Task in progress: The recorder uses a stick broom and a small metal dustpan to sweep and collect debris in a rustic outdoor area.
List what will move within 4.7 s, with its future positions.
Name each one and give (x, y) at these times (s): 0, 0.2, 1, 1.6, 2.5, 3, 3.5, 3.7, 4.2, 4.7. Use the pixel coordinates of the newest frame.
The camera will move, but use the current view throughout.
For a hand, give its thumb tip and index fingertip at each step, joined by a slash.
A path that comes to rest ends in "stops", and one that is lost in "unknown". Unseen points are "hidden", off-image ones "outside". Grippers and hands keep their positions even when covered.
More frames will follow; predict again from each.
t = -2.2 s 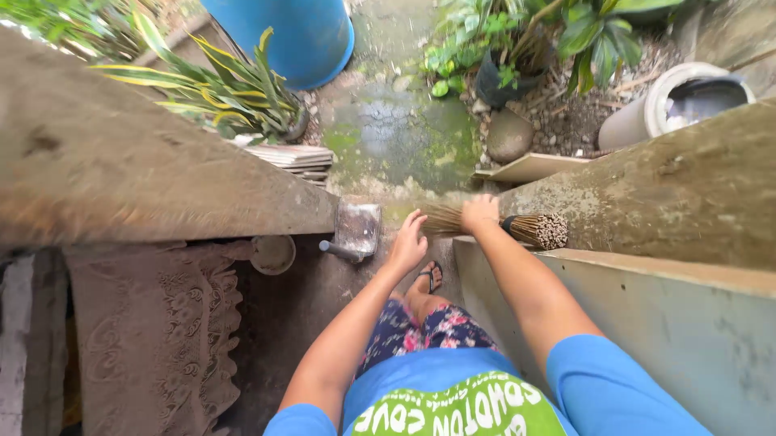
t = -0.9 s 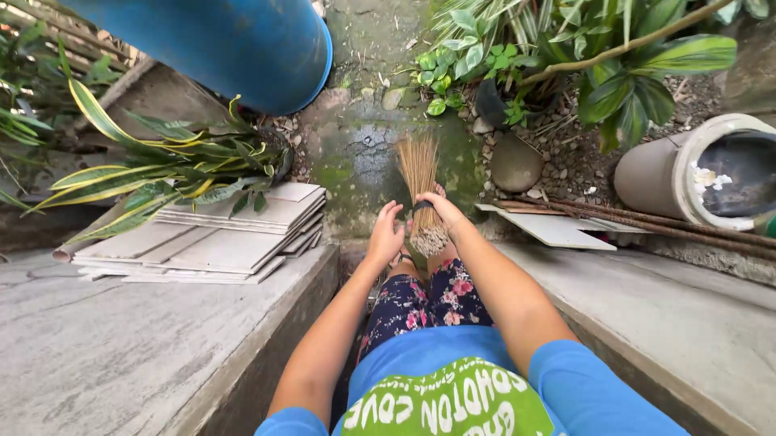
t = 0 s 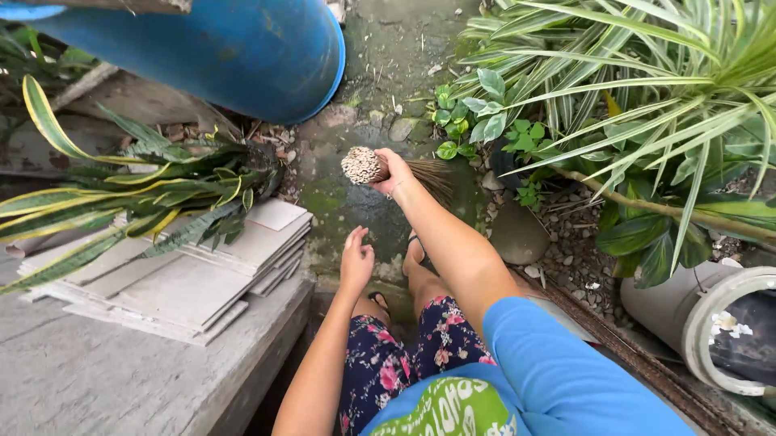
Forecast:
stick broom: (394, 172) (388, 175) (357, 213) (379, 183) (368, 163) (361, 121) (373, 110) (385, 103) (363, 130) (373, 79)
left hand: (368, 250)/(366, 232) (366, 255)/(365, 237) (367, 267)/(360, 250) (359, 257)/(351, 240) (346, 203)/(343, 186) (329, 174)/(331, 157) (306, 156)/(312, 139) (301, 141)/(307, 123) (314, 136)/(323, 122) (313, 143)/(320, 128)
right hand: (378, 150)/(367, 151) (368, 154)/(360, 158) (383, 246)/(383, 214) (389, 220)/(394, 192) (385, 176)/(393, 167) (368, 131)/(378, 127) (372, 126)/(391, 124) (390, 106)/(389, 113) (351, 133)/(345, 141) (368, 73)/(360, 79)

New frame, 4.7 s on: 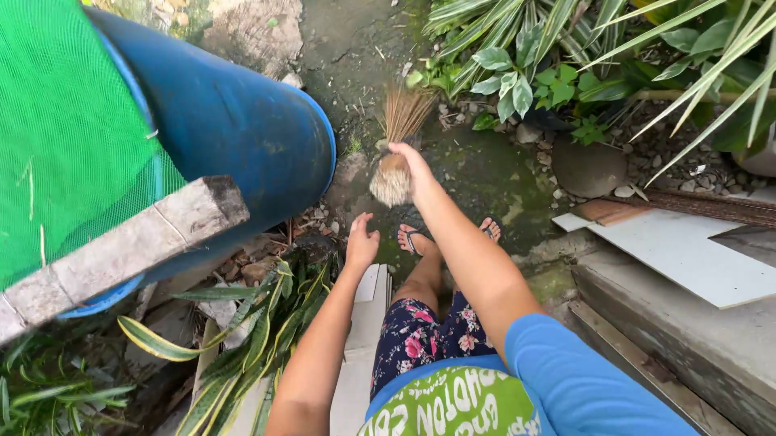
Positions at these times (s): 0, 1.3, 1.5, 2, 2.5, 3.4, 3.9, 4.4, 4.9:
stick broom: (399, 148) (407, 165) (400, 173) (454, 181) (399, 102) (381, 67) (393, 107) (400, 96) (397, 120)
left hand: (375, 232)/(369, 214) (386, 232)/(383, 213) (393, 222)/(388, 208) (405, 205)/(401, 195) (381, 161)/(376, 148) (374, 180)/(370, 171) (376, 165)/(376, 164) (371, 186)/(369, 177) (367, 177)/(362, 168)
right hand: (393, 147)/(385, 154) (394, 186)/(398, 182) (404, 214)/(405, 198) (445, 167)/(433, 166) (384, 86)/(378, 94) (371, 84)/(369, 95) (374, 105)/(367, 118) (392, 98)/(381, 113) (385, 133)/(388, 136)

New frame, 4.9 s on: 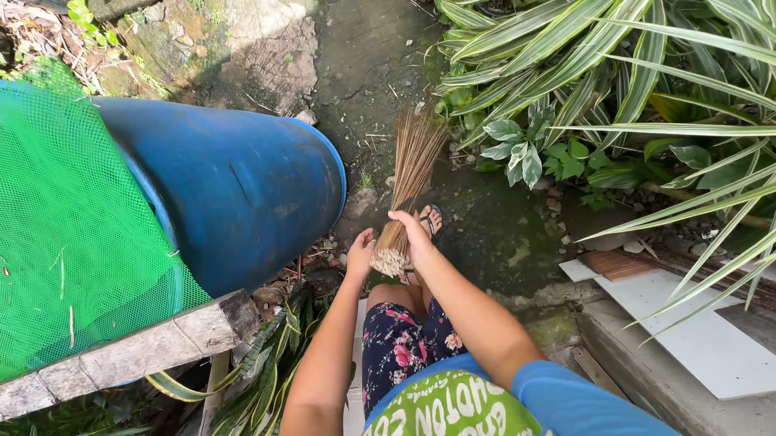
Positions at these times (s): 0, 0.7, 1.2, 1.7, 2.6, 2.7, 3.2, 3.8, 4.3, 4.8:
stick broom: (406, 194) (414, 207) (358, 220) (354, 176) (366, 182) (362, 174) (355, 152) (356, 107) (367, 142) (312, 34)
left hand: (376, 236)/(371, 225) (366, 240)/(368, 228) (358, 243)/(357, 235) (345, 234)/(352, 229) (337, 238)/(337, 227) (335, 240)/(336, 229) (329, 233)/(329, 222) (358, 199)/(357, 189) (355, 189)/(349, 181) (357, 165)/(351, 159)
right hand: (393, 209)/(396, 207) (395, 222)/(401, 217) (352, 224)/(332, 233) (337, 215)/(350, 196) (355, 187)/(358, 190) (351, 190)/(358, 185) (342, 171)/(352, 166) (350, 140)/(363, 127) (368, 133)/(376, 148) (327, 47)/(332, 60)

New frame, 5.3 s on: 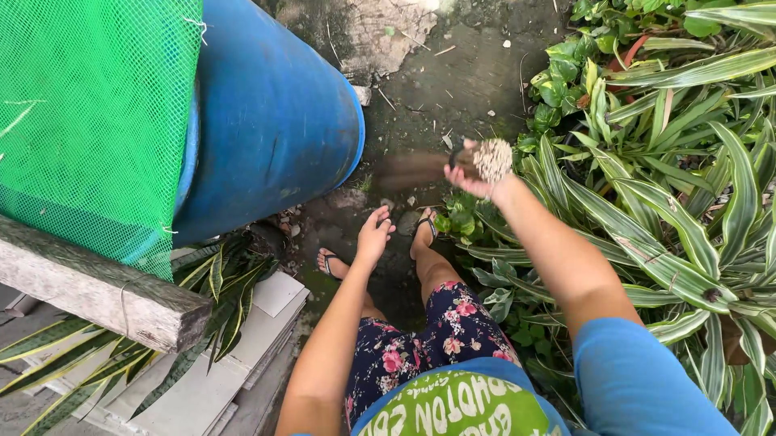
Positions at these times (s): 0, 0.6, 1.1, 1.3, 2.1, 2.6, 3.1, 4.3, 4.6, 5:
stick broom: (449, 165) (477, 186) (526, 117) (525, 159) (516, 66) (480, 52) (470, 83) (495, 26) (533, 2) outside
left hand: (388, 221)/(386, 208) (400, 209)/(399, 196) (413, 217)/(412, 203) (417, 207)/(418, 195) (407, 128)/(410, 116) (408, 124)/(411, 113) (410, 126)/(413, 116) (422, 106)/(424, 98) (448, 78)/(449, 69) (492, 48)/(492, 41)
right hand: (465, 141)/(452, 164) (503, 172)/(481, 188) (548, 145)/(525, 153) (556, 156)/(527, 169) (522, 79)/(500, 94) (465, 87)/(473, 82) (464, 94)/(455, 97) (487, 48)/(489, 47) (515, 20)/(518, 18) (550, 10)/(551, 9)

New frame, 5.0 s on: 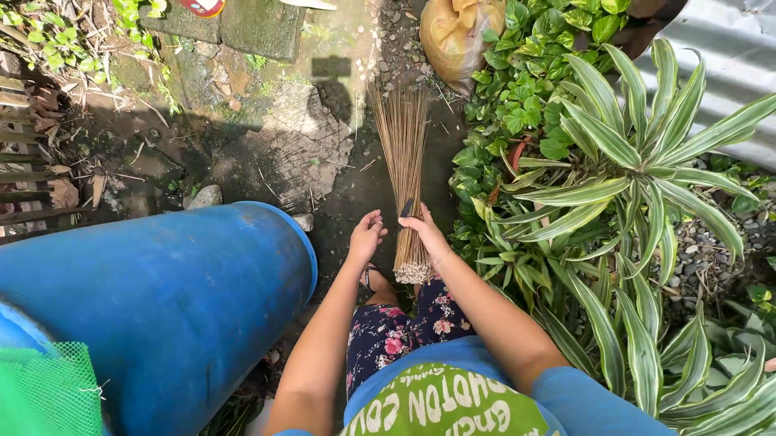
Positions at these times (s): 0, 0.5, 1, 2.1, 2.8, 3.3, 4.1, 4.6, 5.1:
stick broom: (406, 184) (399, 165) (404, 161) (325, 187) (312, 199) (268, 170) (374, 179) (415, 237) (392, 157)
left hand: (380, 223)/(380, 212) (377, 215)/(375, 205) (374, 218)/(372, 210) (355, 248)/(350, 239) (328, 258)/(327, 250) (290, 248)/(291, 239) (328, 230)/(332, 219) (354, 223)/(360, 212) (344, 219)/(350, 208)
right hand: (404, 219)/(410, 203) (398, 195)/(404, 179) (401, 177)/(400, 176) (354, 202)/(345, 218) (330, 219)/(321, 233) (288, 167)/(279, 179) (388, 183)/(383, 195) (430, 222)/(421, 237) (409, 163)/(403, 171)

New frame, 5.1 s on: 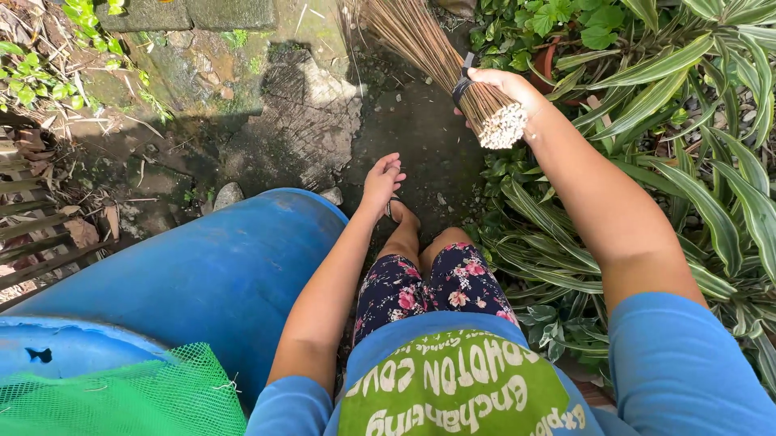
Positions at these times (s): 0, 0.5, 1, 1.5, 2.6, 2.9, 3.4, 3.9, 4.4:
stick broom: (449, 70) (434, 161) (399, 142) (378, 129) outside outside outside outside outside
left hand: (396, 166)/(398, 153) (384, 162)/(386, 150) (368, 174)/(369, 164) (355, 130)/(355, 124) outside outside outside outside outside
right hand: (473, 70)/(462, 85) (430, 140)/(419, 146) (396, 160)/(397, 157) (393, 114)/(391, 129) outside outside outside outside outside

